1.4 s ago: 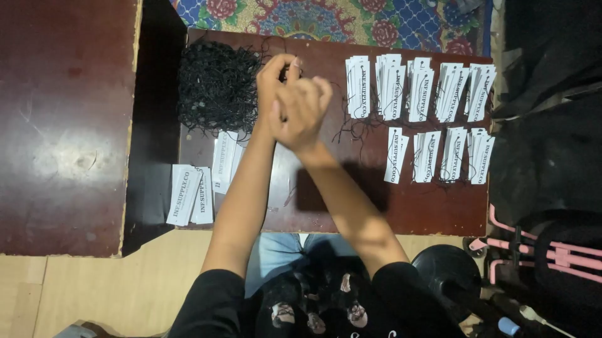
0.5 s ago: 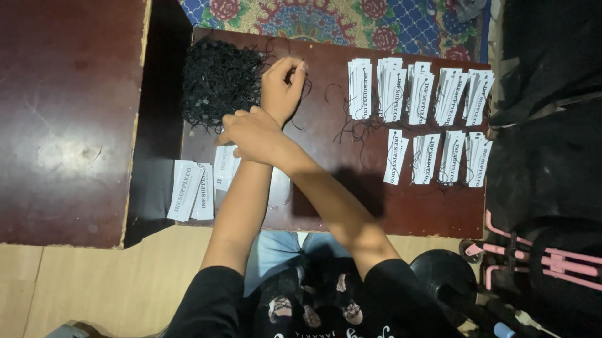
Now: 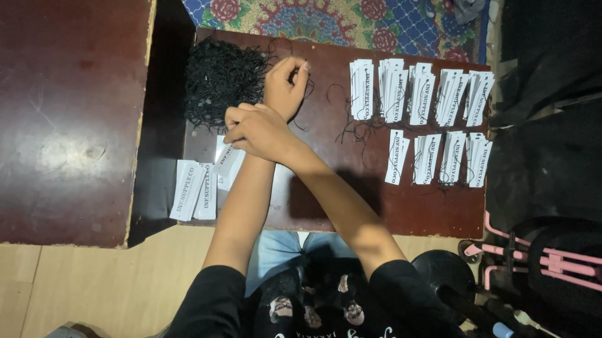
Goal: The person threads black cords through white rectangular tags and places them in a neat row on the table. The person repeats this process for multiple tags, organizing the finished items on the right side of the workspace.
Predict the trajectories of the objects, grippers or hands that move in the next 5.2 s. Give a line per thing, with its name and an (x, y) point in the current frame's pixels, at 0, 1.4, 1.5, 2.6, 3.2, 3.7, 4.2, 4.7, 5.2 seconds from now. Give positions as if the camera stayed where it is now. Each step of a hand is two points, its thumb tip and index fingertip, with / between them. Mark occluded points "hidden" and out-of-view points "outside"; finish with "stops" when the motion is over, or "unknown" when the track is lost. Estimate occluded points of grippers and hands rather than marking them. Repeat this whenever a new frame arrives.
white printed tag: (229, 155) (247, 97) (238, 108) (348, 53) (329, 66) (327, 64) (342, 59) (339, 60) (336, 63)
thin black cord: (305, 105) (313, 84) (313, 86) (301, 110) (301, 108) (300, 108) (301, 107) (308, 105) (308, 104)
left hand: (305, 64)/(308, 70) (294, 74)/(292, 68) (309, 64)/(310, 65) (311, 65)/(313, 61) (300, 63)/(305, 47) (304, 61)/(304, 42) (314, 64)/(315, 60) (306, 68)/(299, 81) (312, 65)/(305, 77)
right hand: (233, 144)/(234, 144) (253, 101)/(248, 91) (246, 107)/(241, 100) (348, 59)/(362, 49) (325, 74)/(329, 61) (326, 73)/(327, 49) (345, 73)/(338, 53) (345, 73)/(335, 55) (342, 74)/(332, 56)

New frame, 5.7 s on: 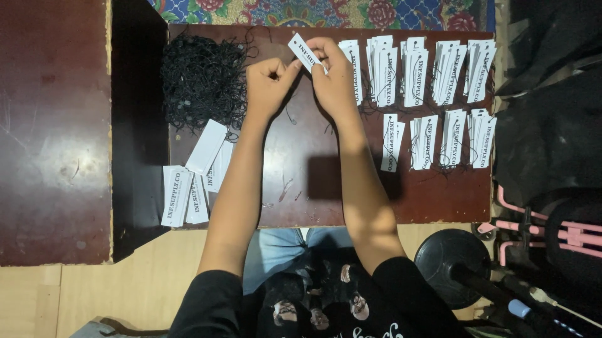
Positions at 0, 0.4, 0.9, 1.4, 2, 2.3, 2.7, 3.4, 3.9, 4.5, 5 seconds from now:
white printed tag: (308, 55) (312, 50) (313, 51) (312, 52) (306, 58) (308, 55) (300, 60) (301, 65) (293, 76) (274, 63) (295, 83)
thin black cord: (288, 101) (287, 101) (287, 98) (286, 89) (287, 89) (288, 88) (284, 75) (288, 66) (282, 52) (263, 55) (305, 82)
left hand: (298, 62)/(277, 86) (292, 56)/(286, 74) (285, 52)/(286, 34) (274, 50)/(277, 42) (280, 50)/(282, 45) (278, 48)/(282, 50) (280, 52)/(285, 49) (285, 53)/(291, 54) (274, 51)/(278, 61) (255, 45)/(262, 52) (270, 46)/(283, 58)
right hand: (317, 64)/(304, 48) (324, 60)/(311, 42) (326, 62)/(311, 44) (326, 62)/(317, 43) (299, 58)/(306, 42) (300, 54)/(299, 40) (293, 60)/(289, 47) (296, 62)/(295, 49) (313, 53)/(308, 57) (276, 77)/(282, 59) (308, 94)/(310, 84)

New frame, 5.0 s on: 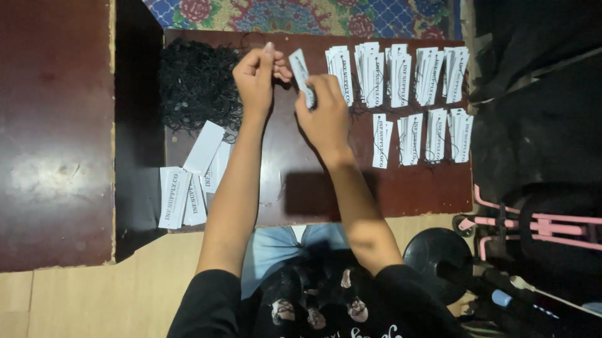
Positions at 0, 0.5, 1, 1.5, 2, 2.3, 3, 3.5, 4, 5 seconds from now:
white printed tag: (302, 78) (385, 139) (382, 139) (386, 134) stops
thin black cord: (303, 83) (384, 135) stops
thin black cord: hidden hidden hidden hidden (247, 72) (254, 79) (267, 68) (282, 67) (283, 75) (288, 74)
left hand: (270, 49)/(281, 60) (260, 48)/(272, 61) (258, 48)/(271, 62) (253, 48)/(265, 64) (222, 44)/(245, 64) (206, 49)/(234, 64) (256, 48)/(269, 46) (267, 51)/(279, 64) (208, 47)/(242, 55) (241, 46)/(255, 58)
right hand: (305, 94)/(307, 84) (378, 147)/(386, 143) (380, 140)/(386, 133) (349, 131)/(356, 128) (259, 99)/(253, 86) (273, 85)/(263, 76) (269, 83)/(271, 78) (298, 66)/(295, 67) (330, 68)/(326, 69) (331, 61)/(328, 57)

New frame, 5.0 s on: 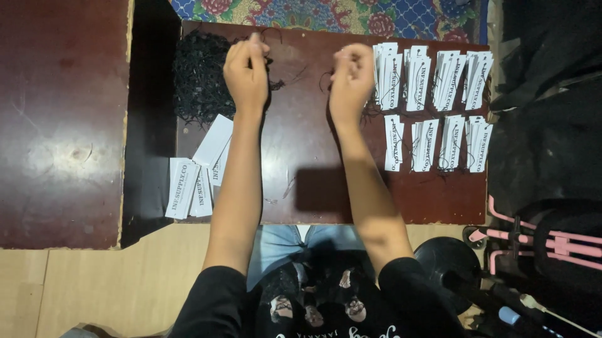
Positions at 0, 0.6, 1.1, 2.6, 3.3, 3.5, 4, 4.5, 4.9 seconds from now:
thin black cord: (301, 72) (313, 70) (308, 58) (311, 53) (367, 78) (373, 80) (309, 76) (294, 83) (304, 92)
left hand: (255, 42)/(268, 55) (271, 89)/(274, 81) (251, 59)/(257, 50) (237, 72)/(248, 59) (282, 62)/(267, 75) (273, 54)/(262, 77) (307, 74)/(312, 40) (300, 69)/(304, 70) (295, 65)/(302, 57)
right hand: (346, 61)/(342, 57) (359, 56)/(353, 59) (363, 49)/(362, 42) (361, 51)/(361, 49) (397, 63)/(397, 59) (392, 62)/(393, 59) (317, 70)/(311, 70) (301, 80)/(293, 80) (217, 157)/(210, 140)

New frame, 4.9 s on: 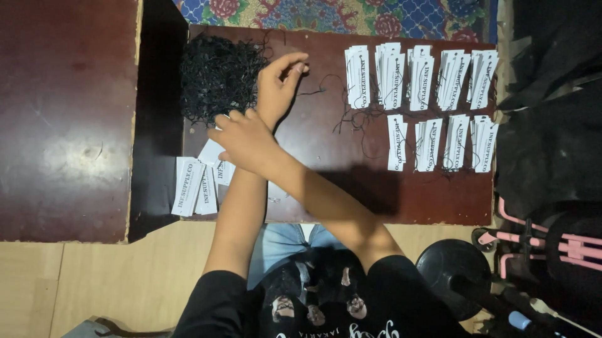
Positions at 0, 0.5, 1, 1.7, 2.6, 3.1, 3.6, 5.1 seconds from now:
white printed tag: (215, 145) (223, 132) (326, 65) (308, 73) (309, 78) (310, 79) (308, 89) (290, 61)
thin black cord: (309, 91) (307, 92) (305, 90) (292, 83) (294, 80) (299, 71) (313, 74) (277, 64)
left hand: (300, 65)/(307, 57) (303, 68)/(305, 61) (295, 63)/(301, 61) (292, 59)/(296, 56) (297, 61)/(302, 57) (303, 60)/(305, 60) (308, 66)/(310, 69) (266, 46)/(274, 53)
right hand: (223, 155)/(217, 139) (230, 122)/(226, 127) (328, 73)/(347, 68) (302, 80)/(318, 82) (307, 86)/(307, 55) (303, 78)/(308, 57) (318, 76)/(315, 78) (300, 86)/(300, 75)

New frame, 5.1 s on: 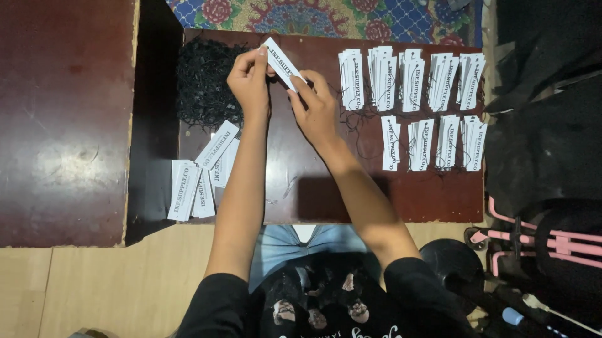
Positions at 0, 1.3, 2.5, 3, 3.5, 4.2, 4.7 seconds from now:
white printed tag: (283, 65) (390, 140) stops
thin black cord: (270, 68) (393, 146) (388, 143) stops
thin black cord: hidden hidden (268, 71) (278, 73) (295, 83) (309, 77) (305, 83)
left hand: (259, 50)/(267, 57) (251, 48)/(276, 61) (211, 61)/(247, 66) (255, 60)/(275, 57) (244, 55)/(267, 58) (304, 70)/(308, 64) (293, 61)/(297, 66)
right hand: (293, 89)/(293, 79) (388, 155)/(396, 149) (282, 91)/(284, 79) (290, 76)/(289, 80) (338, 46)/(335, 51) (315, 69)/(315, 66) (233, 146)/(217, 146)

